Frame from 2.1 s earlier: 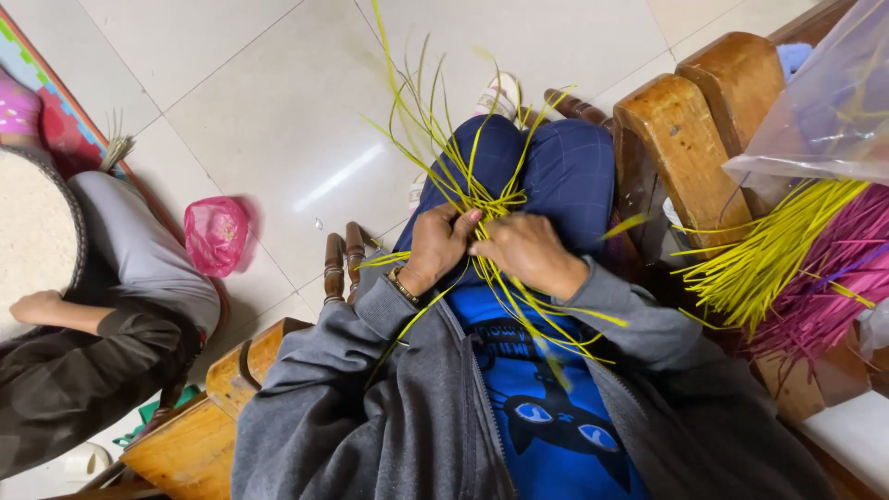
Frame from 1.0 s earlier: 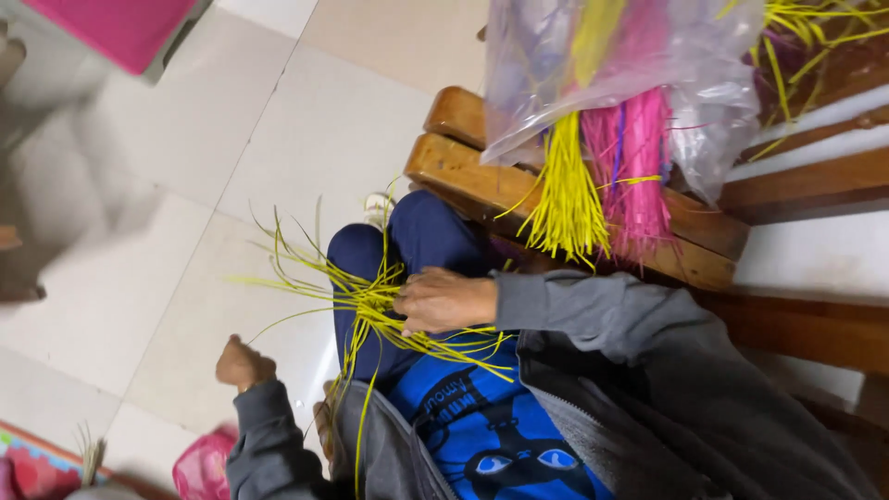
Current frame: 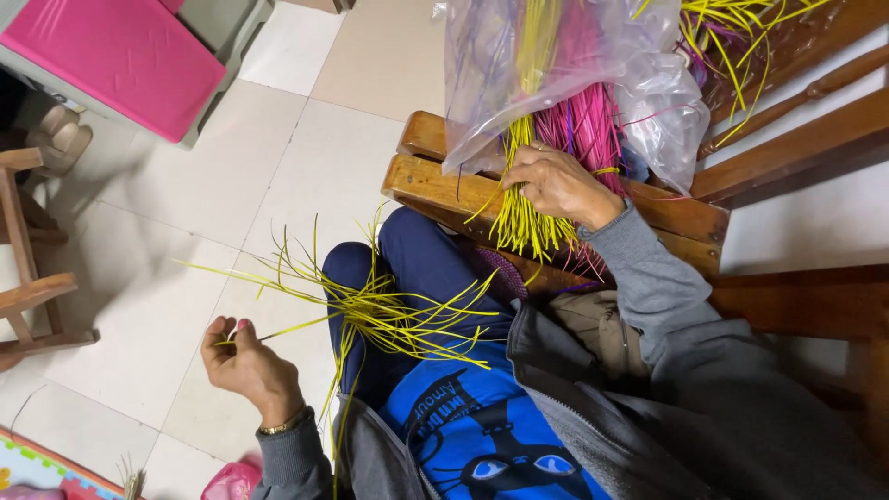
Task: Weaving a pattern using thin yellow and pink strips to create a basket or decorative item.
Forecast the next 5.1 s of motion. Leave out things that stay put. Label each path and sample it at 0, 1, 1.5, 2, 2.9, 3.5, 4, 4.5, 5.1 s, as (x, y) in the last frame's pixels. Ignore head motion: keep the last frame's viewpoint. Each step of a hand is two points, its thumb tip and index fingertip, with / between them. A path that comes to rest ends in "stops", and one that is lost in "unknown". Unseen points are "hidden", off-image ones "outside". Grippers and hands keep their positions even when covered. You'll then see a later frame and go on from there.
single thin yellow strip: hidden (516, 160) (483, 217) (486, 230) (401, 263) (490, 212) (467, 226) (450, 235) (448, 245)
left hand: (241, 326)/(226, 322) (325, 308)/(318, 301) (438, 332)/(451, 316) (405, 414)/(411, 424) (441, 302)/(457, 309) (430, 326)/(444, 325) (412, 377)/(429, 385) (349, 396)/(350, 392) (417, 354)/(435, 361)
right hand: (534, 185)/(507, 189) (496, 213)/(494, 215) (458, 265)/(454, 265) (591, 93)/(598, 97) (442, 334)/(448, 340) (438, 318)/(430, 313) (474, 204)/(478, 205) (528, 117)/(530, 123) (419, 313)/(409, 296)

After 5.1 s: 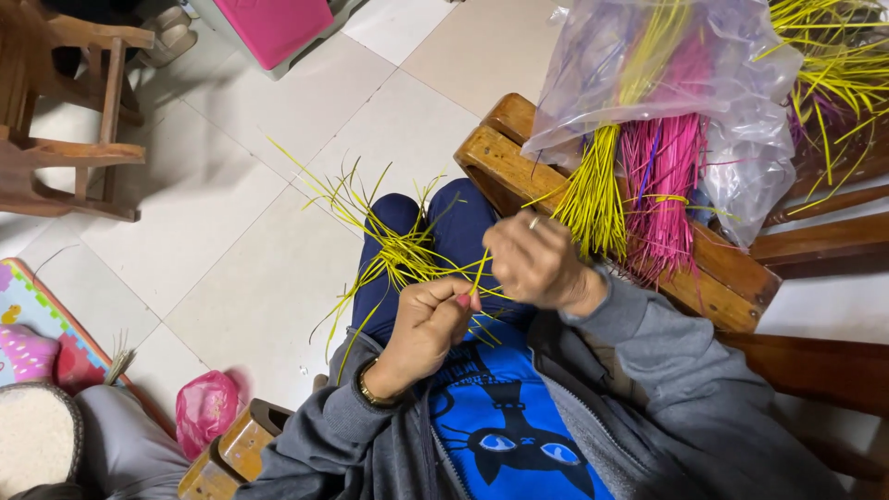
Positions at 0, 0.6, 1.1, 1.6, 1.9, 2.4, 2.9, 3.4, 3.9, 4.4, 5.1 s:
single thin yellow strip: (535, 203) (501, 223) (370, 23) (310, 14) (354, 159) (351, 190) (320, 186) hidden hidden hidden hidden
left hand: (467, 297)/(481, 308) (363, 340)/(367, 337) (260, 204)/(268, 200) (378, 146)/(389, 147) (226, 150)/(250, 160) (324, 214)/(330, 214) (302, 224)/(310, 225) (376, 256)/(379, 256) (384, 258)/(387, 262) (388, 260)/(391, 263) (394, 258)/(387, 263)
right hand: (490, 254)/(482, 238) (655, 119)/(643, 128) (600, 85)/(597, 84) (415, 152)/(414, 154) (448, 149)/(442, 155) (443, 136)/(443, 136) (379, 255)/(375, 250) (383, 259)/(384, 237) (385, 246)/(370, 233) (385, 239)/(367, 238) (389, 239)/(377, 244)

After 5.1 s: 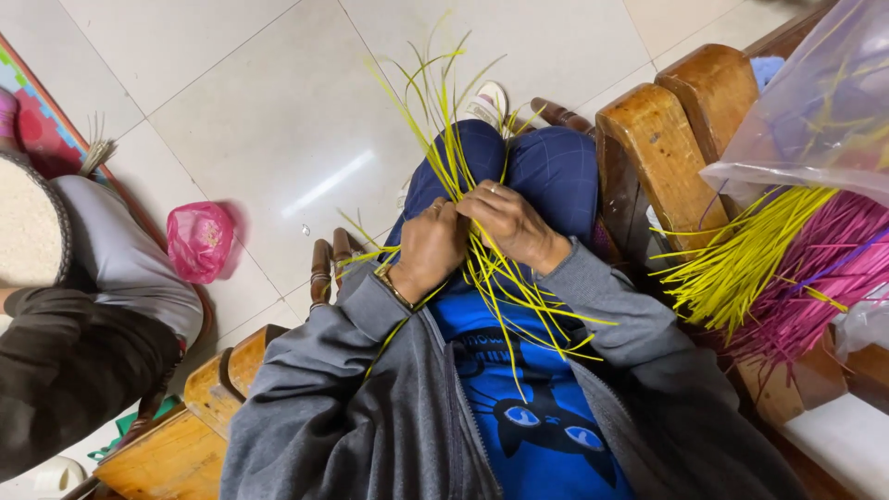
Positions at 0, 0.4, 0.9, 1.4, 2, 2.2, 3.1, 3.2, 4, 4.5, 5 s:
right hand: (471, 208)/(455, 211) (471, 216)/(484, 217) (475, 249)/(473, 255) (469, 220)/(455, 214) (453, 218)/(444, 203) (454, 223)/(450, 225) (459, 230)/(447, 219) (471, 229)/(458, 232) (461, 247)/(474, 239) (472, 266)/(472, 261) (524, 288)/(525, 286)

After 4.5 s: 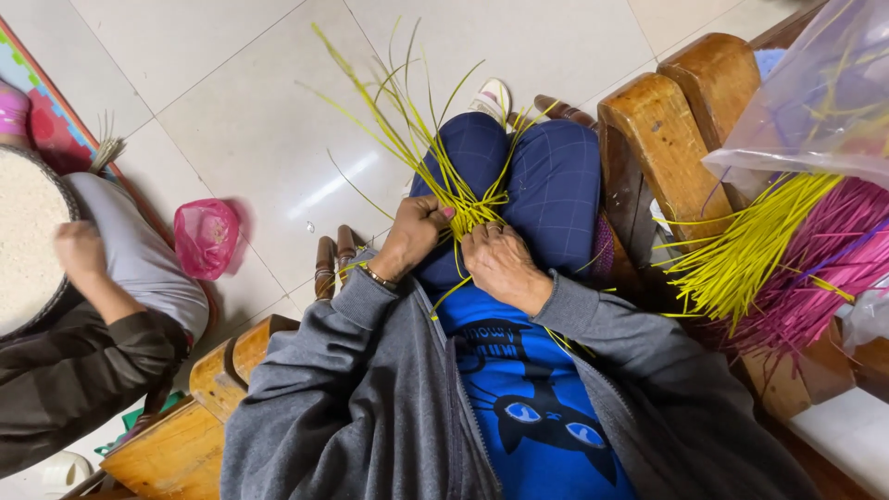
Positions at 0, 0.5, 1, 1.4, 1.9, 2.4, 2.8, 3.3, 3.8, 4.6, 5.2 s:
yellow woven piece with loose strands: (469, 214) (471, 213) (461, 196) (482, 211) (505, 235) (506, 235) (507, 235) (498, 231) stops
single thin yellow strip: hidden hidden hidden hidden hidden (819, 225) (804, 221) (790, 285) (762, 341) (602, 306) (767, 334)
left hand: (450, 209)/(454, 224) (453, 207)/(449, 215) (452, 198)/(443, 191) (470, 215)/(461, 195) (530, 253)/(531, 247) (540, 269)/(541, 267) (543, 273)/(545, 271) (580, 300)/(583, 301) (567, 411)/(552, 414) (331, 433)/(309, 442) (553, 339)/(550, 347)
right hand: (475, 258)/(476, 253) (527, 280)/(528, 279) (686, 333)/(697, 295) (798, 260)/(788, 257) (771, 257)/(760, 255) (766, 266)/(749, 266) (742, 256)/(716, 251) (682, 317)/(672, 328) (563, 417)/(573, 396) outside (609, 362)/(598, 366)

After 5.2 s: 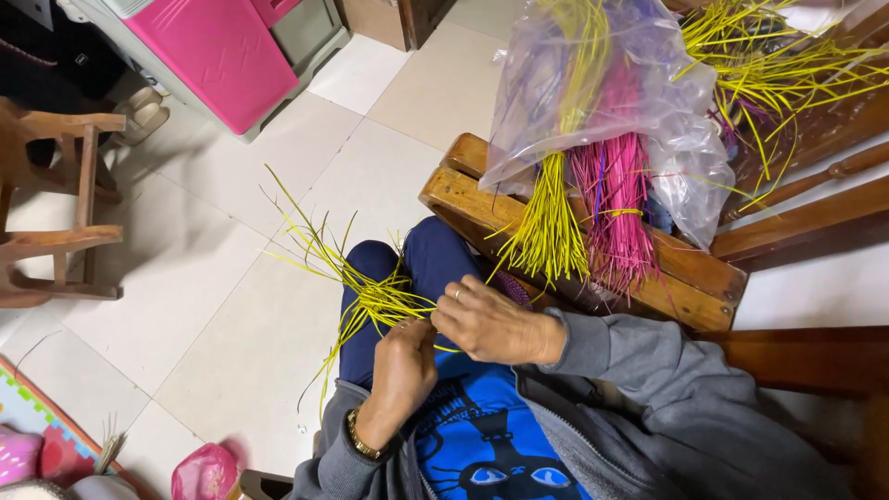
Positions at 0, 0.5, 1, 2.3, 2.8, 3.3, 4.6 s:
single thin yellow strip: (535, 243) (477, 237) (403, 254) (410, 255) (333, 153) (269, 142) hidden
left hand: (428, 334)/(430, 342) (403, 375)/(416, 382) (191, 400)/(182, 413) (241, 382)/(252, 371) (360, 272)/(357, 266) (310, 238)/(325, 242) (363, 303)/(368, 305)
right hand: (456, 318)/(448, 323) (501, 213)/(489, 219) (650, 140)/(639, 150) (601, 154)/(589, 164) (447, 227)/(445, 226) (396, 244)/(399, 243) (365, 289)/(350, 287)

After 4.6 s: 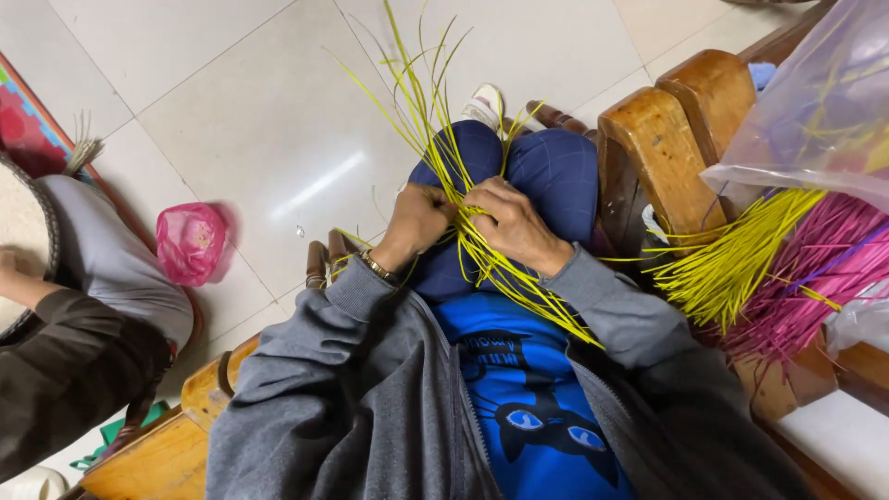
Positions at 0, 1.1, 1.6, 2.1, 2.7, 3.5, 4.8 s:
yellow woven piece with loose strands: (464, 215) (455, 220) (460, 222) (466, 224) (462, 221) (470, 208) (486, 216)
left hand: (451, 204)/(455, 208) (443, 212)/(449, 215) (449, 218)/(446, 222) (447, 222)/(447, 232) (448, 228)/(444, 233) (479, 217)/(461, 220) (471, 227)/(458, 215)
right hand: (474, 209)/(460, 200) (467, 216)/(449, 221) (462, 209)/(471, 203) (462, 253)/(465, 255) (476, 226)/(475, 219) (483, 216)/(485, 208) (391, 275)/(384, 279)

